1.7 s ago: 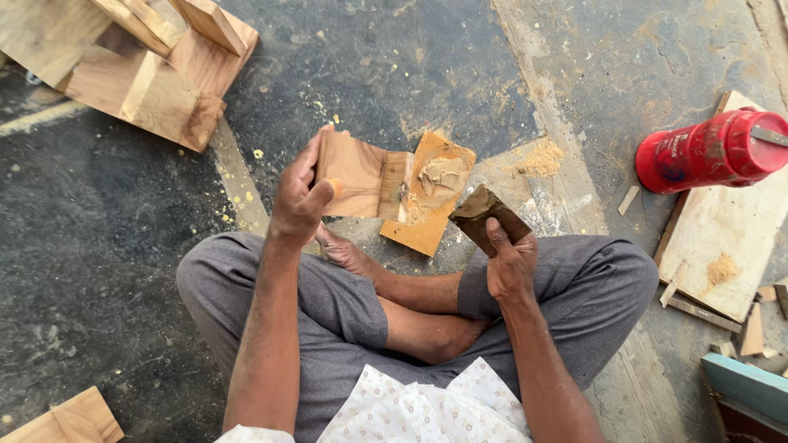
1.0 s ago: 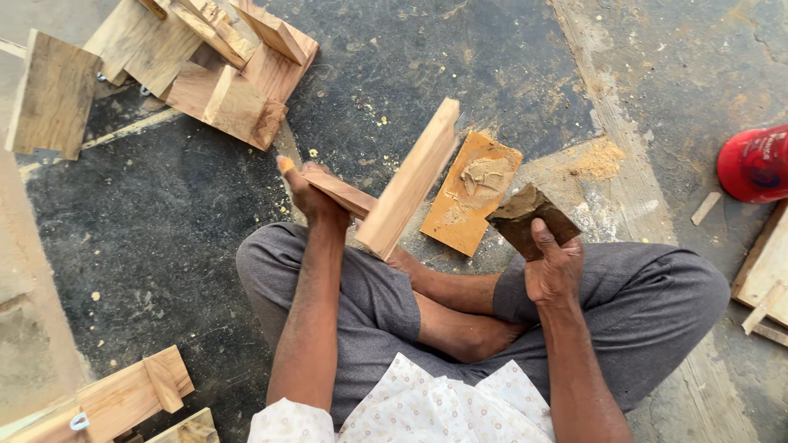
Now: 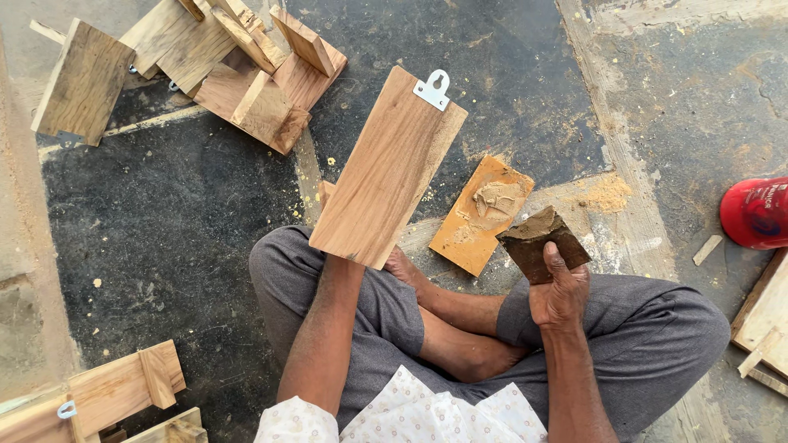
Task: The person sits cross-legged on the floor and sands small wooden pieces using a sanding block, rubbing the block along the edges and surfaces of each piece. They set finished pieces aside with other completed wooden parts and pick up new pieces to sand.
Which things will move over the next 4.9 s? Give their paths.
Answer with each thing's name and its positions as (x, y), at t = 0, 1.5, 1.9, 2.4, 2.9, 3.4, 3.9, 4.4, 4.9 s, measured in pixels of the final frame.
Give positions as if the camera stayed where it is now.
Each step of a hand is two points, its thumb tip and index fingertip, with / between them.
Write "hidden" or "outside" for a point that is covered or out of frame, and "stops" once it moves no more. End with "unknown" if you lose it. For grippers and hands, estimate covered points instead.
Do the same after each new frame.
long wooden wall shelf with metal hanger: (387, 166) (401, 167) (406, 167) (407, 165) (404, 166) (406, 166) (407, 164) (404, 195) (451, 225)
dark flat sanding block: (542, 244) (460, 159) (465, 139) (437, 179) (447, 170) (467, 173) (431, 182) (580, 214) (581, 192)
left hand: (331, 193)/(366, 180) (350, 181)/(343, 189) (350, 183)/(346, 191) (344, 180)/(359, 199) (353, 183)/(345, 190) (348, 180)/(348, 193) (354, 177)/(346, 184) (286, 173)/(327, 175) (329, 198)/(364, 209)
right hand: (547, 249)/(553, 233) (461, 168)/(450, 166) (464, 147)/(450, 142) (454, 172)/(439, 165) (463, 176)/(441, 169) (467, 178)/(450, 169) (447, 185)/(436, 177) (595, 211)/(592, 194) (612, 195)/(592, 177)

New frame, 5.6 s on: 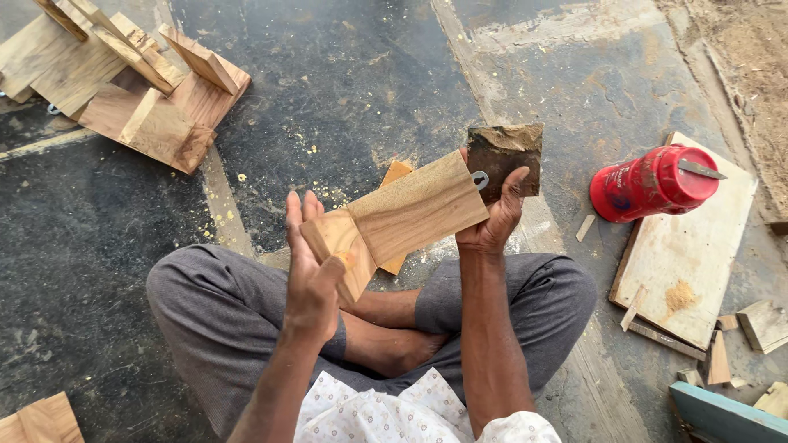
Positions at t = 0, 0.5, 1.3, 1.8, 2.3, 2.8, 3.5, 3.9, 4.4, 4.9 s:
long wooden wall shelf with metal hanger: (396, 218) (384, 230) (357, 225) (348, 221) (344, 184) (344, 177) (342, 178) (343, 177) (346, 173) (353, 171)
dark flat sanding block: (505, 160) (493, 179) (467, 188) (459, 184) (438, 209) (425, 196) (378, 189) (414, 215) (404, 166) (405, 144)
left hand: (340, 254)/(293, 198) (322, 225)/(317, 213) (287, 243)/(285, 234) (271, 237)/(268, 232) (286, 179)/(293, 195) (292, 170)/(299, 188) (292, 177)/(300, 188) (290, 178)/(300, 190) (294, 176)/(301, 189) (297, 171)/(303, 186)
right hand: (526, 170)/(508, 144) (525, 194)/(507, 166) (493, 193)/(476, 172) (484, 187)/(463, 171) (441, 222)/(442, 201) (419, 206)/(417, 188) (365, 197)/(379, 176) (409, 218)/(409, 204) (409, 177)/(401, 154) (412, 154)/(395, 141)

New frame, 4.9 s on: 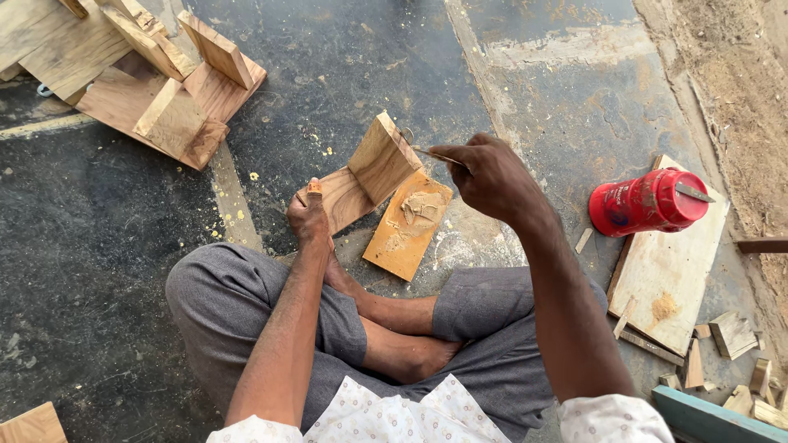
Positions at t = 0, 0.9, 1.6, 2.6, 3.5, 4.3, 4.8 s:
dark flat sanding block: (440, 156) (423, 193) (422, 203) (415, 229) (423, 166) (476, 233) (427, 202)
right hand: (447, 166)/(429, 153) (420, 200)/(414, 194) (419, 213)/(424, 193) (412, 221)/(417, 216) (433, 172)/(417, 165) (475, 237)/(471, 225) (424, 209)/(418, 199)

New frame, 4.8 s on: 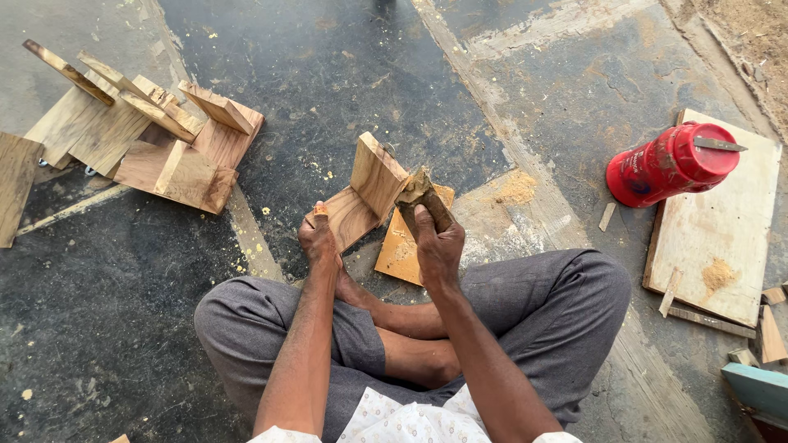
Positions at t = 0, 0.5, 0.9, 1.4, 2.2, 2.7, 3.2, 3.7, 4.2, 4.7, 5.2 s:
dark flat sanding block: (422, 202) (404, 202) (419, 214) (412, 199) (406, 196) (407, 193) (405, 197) (389, 225) (440, 180) (448, 162) (437, 157)
right hand: (420, 209)/(414, 200) (394, 205)/(403, 193) (418, 232)/(420, 215) (406, 223)/(407, 205) (396, 219)/(400, 202) (394, 218)/(397, 200) (392, 219)/(396, 200) (401, 235)/(392, 220) (454, 187)/(431, 175) (448, 150)/(454, 153) (437, 133)/(438, 141)

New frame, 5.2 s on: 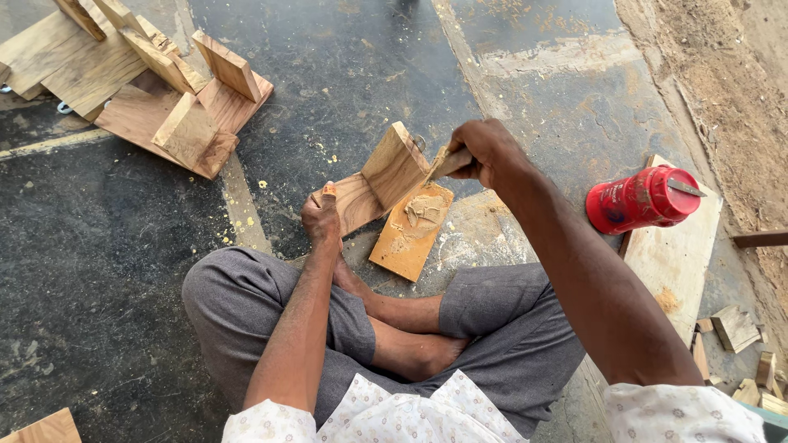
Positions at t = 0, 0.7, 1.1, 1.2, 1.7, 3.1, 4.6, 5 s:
long wooden wall shelf with metal hanger: (380, 180) (380, 179) (376, 177) (377, 177) (379, 177) outside outside outside
dark flat sanding block: (448, 162) (469, 157) (422, 169) (430, 177) (483, 218) hidden hidden hidden
left hand: (330, 176)/(330, 192) (328, 177)/(330, 190) (327, 175)/(328, 191) (327, 175)/(328, 191) (326, 176)/(329, 190) outside outside outside
right hand: (453, 139)/(451, 147) (469, 155)/(464, 144) (440, 175)/(418, 174) (446, 175)/(429, 175) (487, 216)/(490, 208) (320, 208)/(272, 212) (325, 198)/(271, 208) (321, 221)/(288, 226)

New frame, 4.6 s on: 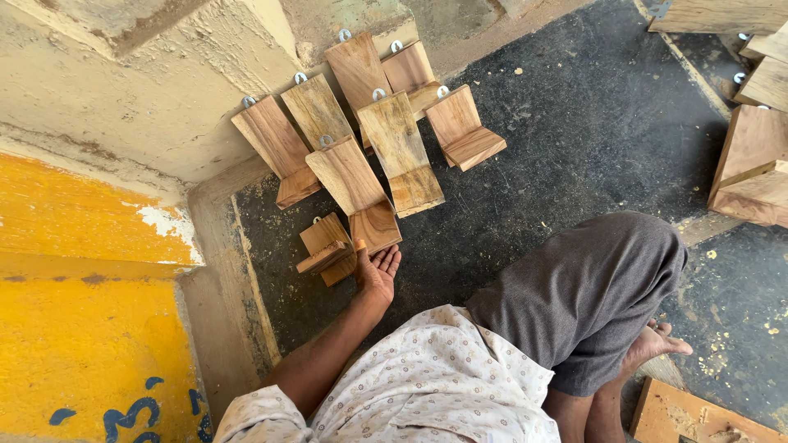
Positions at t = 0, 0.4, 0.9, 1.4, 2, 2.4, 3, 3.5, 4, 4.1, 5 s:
dark flat sanding block: hidden hidden outside outside outside outside outside outside (733, 433) (706, 429) outside
small wooden wall shelf with dark end: (754, 169) (754, 169) (754, 169) (726, 245) (674, 306) (749, 339) (699, 397) (689, 398) (713, 409) (711, 412) (705, 425)
left hand: (357, 240)/(375, 244) (400, 252)/(412, 259) (711, 231)/(716, 211) (750, 260)/(742, 241) (751, 331)/(714, 314) (731, 315)/(740, 310) (668, 348)/(693, 376) (687, 337)/(711, 391) (700, 357)/(733, 414) (694, 361)/(726, 418) (697, 379)/(713, 435)
right hand: (690, 350)/(656, 291) (674, 351)/(643, 311) outside outside outside outside outside outside (686, 441)/(721, 414) (656, 427)/(695, 408) outside/(700, 424)

